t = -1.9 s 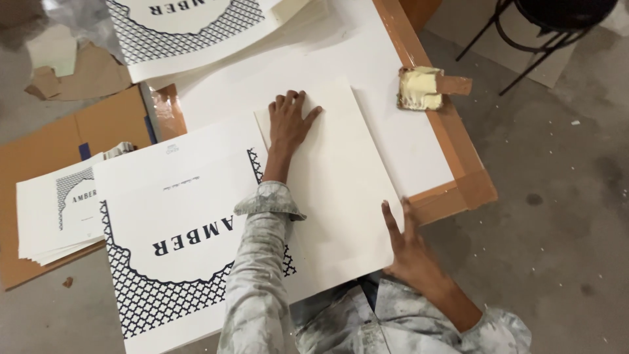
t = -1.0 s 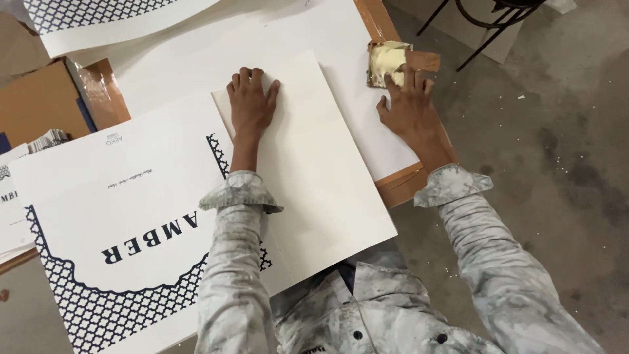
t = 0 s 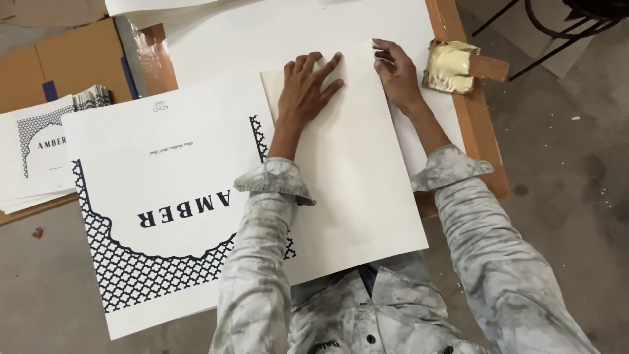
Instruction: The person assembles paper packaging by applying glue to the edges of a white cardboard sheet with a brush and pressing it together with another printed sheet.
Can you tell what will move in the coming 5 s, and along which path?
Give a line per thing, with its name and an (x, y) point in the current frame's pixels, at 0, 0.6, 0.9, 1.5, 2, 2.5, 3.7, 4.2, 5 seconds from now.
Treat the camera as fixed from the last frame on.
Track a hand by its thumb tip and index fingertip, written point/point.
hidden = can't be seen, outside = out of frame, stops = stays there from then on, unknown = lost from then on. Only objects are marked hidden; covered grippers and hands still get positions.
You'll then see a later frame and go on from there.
right hand: (376, 63)/(372, 42) (380, 72)/(374, 54) (388, 94)/(379, 73) (405, 153)/(394, 127) (418, 196)/(407, 168) (430, 235)/(420, 207) (371, 82)/(370, 56) (391, 110)/(380, 92) (464, 239)/(440, 221)

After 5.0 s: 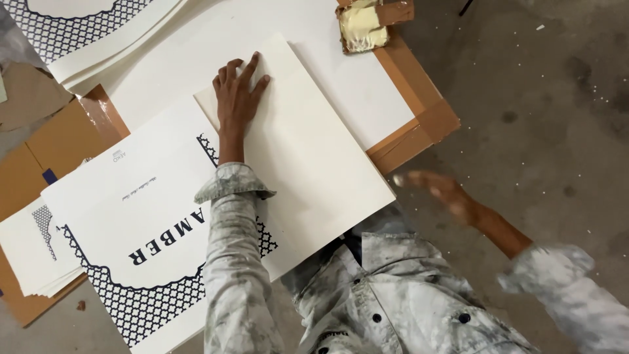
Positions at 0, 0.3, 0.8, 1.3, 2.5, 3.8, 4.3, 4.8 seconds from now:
white sheet printed AMBER: (214, 191) (214, 191) (214, 191) (214, 191) (200, 205) (188, 182) (134, 128) (38, 35)
left hand: (268, 80)/(256, 55) (270, 84)/(257, 61) (269, 85)/(256, 62) (267, 81)/(255, 58) (212, 132)/(179, 100) (176, 79)/(139, 74) unknown
right hand: (424, 192)/(398, 181) (321, 94)/(311, 70) (295, 60)/(284, 46) (383, 183)/(363, 167) (401, 192)/(397, 156) (399, 179)/(399, 140) (287, 157)/(269, 122) (257, 104)/(238, 45)

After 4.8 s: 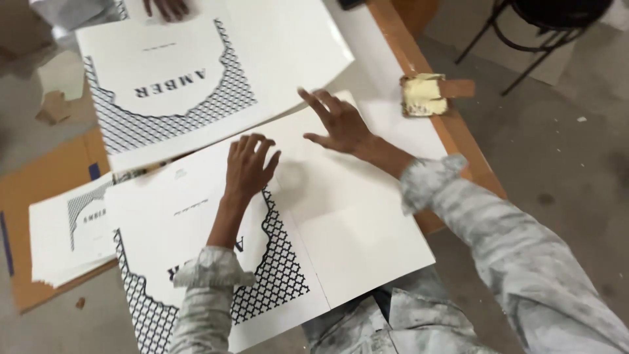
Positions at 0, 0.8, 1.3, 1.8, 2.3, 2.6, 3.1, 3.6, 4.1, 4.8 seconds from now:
white sheet printed AMBER: (260, 236) (260, 236) (260, 236) (252, 223) (249, 221) (251, 216) stops
left hand: (278, 152)/(272, 143) (313, 133)/(296, 113) (311, 133)/(294, 112) (308, 129)/(282, 110) (308, 130)/(281, 109) (308, 129)/(283, 111) (306, 128)/(283, 108) stops
right hand: (310, 140)/(306, 89) (407, 117)/(417, 97) (417, 110)/(421, 101) (381, 126)/(376, 107) (339, 120)/(350, 81) (345, 103)/(341, 81) (345, 102)/(337, 87) (361, 130)/(352, 114) (384, 172)/(373, 152) (430, 254)/(417, 225)

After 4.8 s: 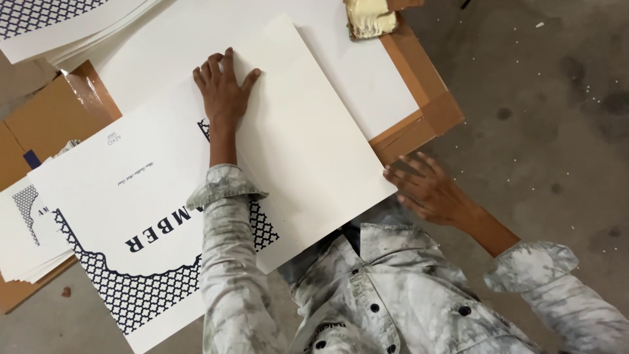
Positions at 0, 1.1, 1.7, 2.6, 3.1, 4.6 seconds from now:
right hand: (399, 199)/(385, 172) (393, 155)/(382, 128) (294, 44)/(281, 26) (427, 179)/(399, 161) (385, 174)/(370, 153) (296, 49)/(287, 28)

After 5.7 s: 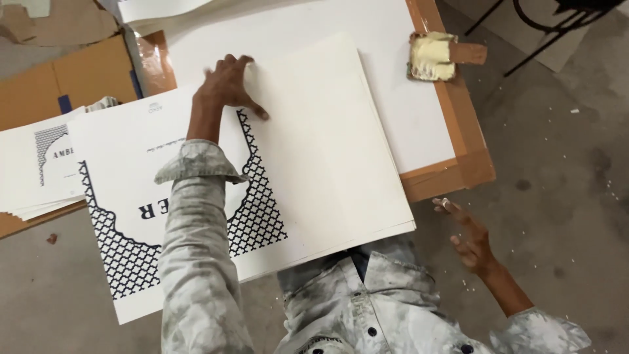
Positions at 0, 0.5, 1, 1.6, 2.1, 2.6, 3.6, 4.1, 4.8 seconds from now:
white sheet printed AMBER: (236, 169) (250, 153) (234, 45) outside stops
left hand: (262, 121)/(248, 54) (276, 106)/(249, 35) (280, 56)/outside (317, 116)/(311, 98) (314, 96)/(309, 84) (311, 89)/(293, 62) (309, 85)/(289, 62) stops
right hand: (449, 233)/(445, 200) (415, 172)/(450, 130) (358, 11)/outside (432, 62)/(447, 37) (424, 80)/(437, 60) (432, 71)/(442, 60) (444, 14)/(443, 6) (421, 72)/(421, 51) (432, 65)/(426, 48)

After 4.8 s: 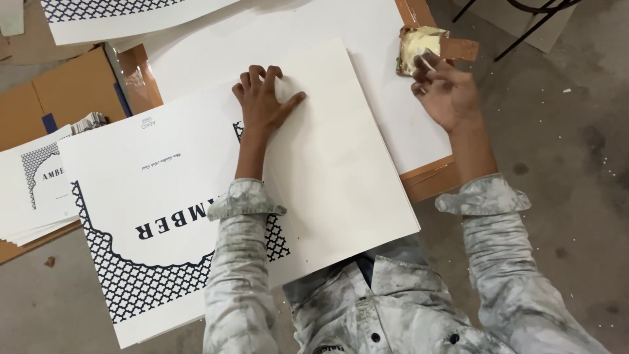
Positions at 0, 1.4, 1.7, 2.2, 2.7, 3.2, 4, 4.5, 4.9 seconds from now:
left hand: (304, 99)/(279, 76) (308, 96)/(275, 67) (308, 96)/(276, 67) (310, 96)/(277, 66) (310, 94)/(277, 64) (309, 93)/(275, 63) (312, 88)/(279, 58) (311, 95)/(277, 65) (309, 96)/(276, 68)
right hand: (433, 75)/(426, 56) (360, 63)/(350, 44) (352, 55)/(343, 40) (361, 70)/(349, 56) (388, 117)/(367, 103) (404, 169)/(385, 154) (445, 233)/(422, 221) (366, 105)/(362, 79) (351, 66)/(343, 46)

